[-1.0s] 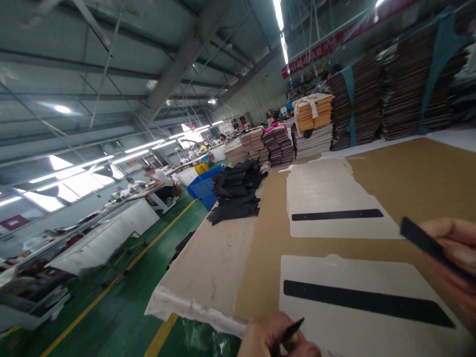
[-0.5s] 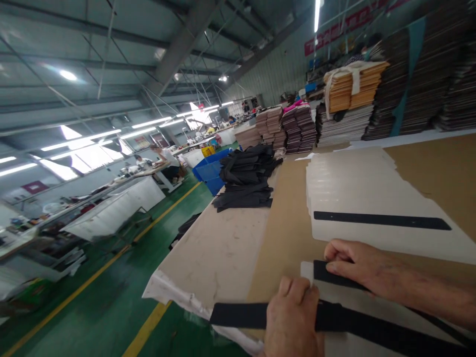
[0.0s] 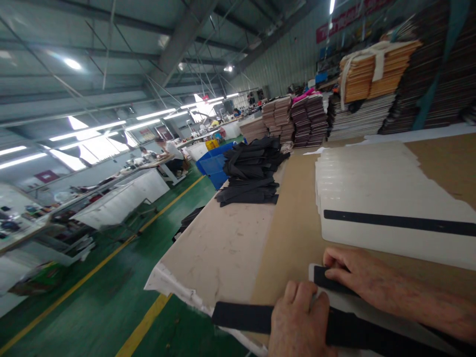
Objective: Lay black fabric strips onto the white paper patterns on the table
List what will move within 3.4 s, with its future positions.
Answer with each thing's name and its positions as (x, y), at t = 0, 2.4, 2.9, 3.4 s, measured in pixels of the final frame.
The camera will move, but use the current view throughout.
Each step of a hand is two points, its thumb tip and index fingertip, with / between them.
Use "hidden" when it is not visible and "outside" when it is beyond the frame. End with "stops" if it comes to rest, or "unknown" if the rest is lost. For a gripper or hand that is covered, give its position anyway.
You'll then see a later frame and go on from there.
black fabric strip: (379, 302) (394, 302) (385, 299) (379, 292)
black fabric strip: (262, 319) hidden hidden (335, 309)
right hand: (327, 274)/(332, 278) outside outside/(453, 314) outside/(412, 298)

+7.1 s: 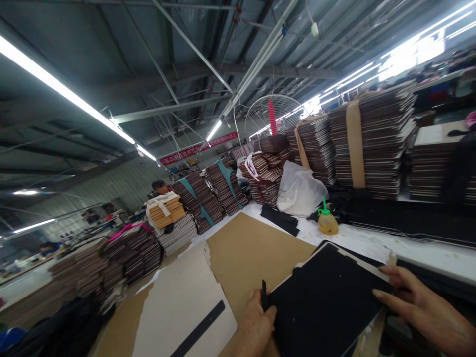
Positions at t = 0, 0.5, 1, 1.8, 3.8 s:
black fabric strip: (264, 296) (265, 294) (265, 293) (261, 291) outside
white pattern panel with black stripe and black back: (327, 302) (327, 298) (327, 296) (331, 293) (287, 325)
white pattern panel with black stripe: (195, 330) (195, 330) (195, 330) (195, 330) outside
right hand: (373, 284)/(377, 274) (373, 271)/(375, 276) (375, 274)/(382, 272) unknown

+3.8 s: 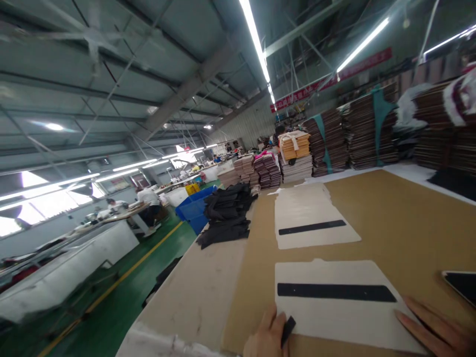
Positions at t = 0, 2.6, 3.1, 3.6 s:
black fabric strip: (287, 330) hidden hidden (307, 290)
white pattern panel with black stripe: (338, 299) (338, 323) stops
left hand: (281, 348)/(286, 316) (276, 306)/(281, 292) (292, 327)/(293, 314) (296, 337)/(290, 314)

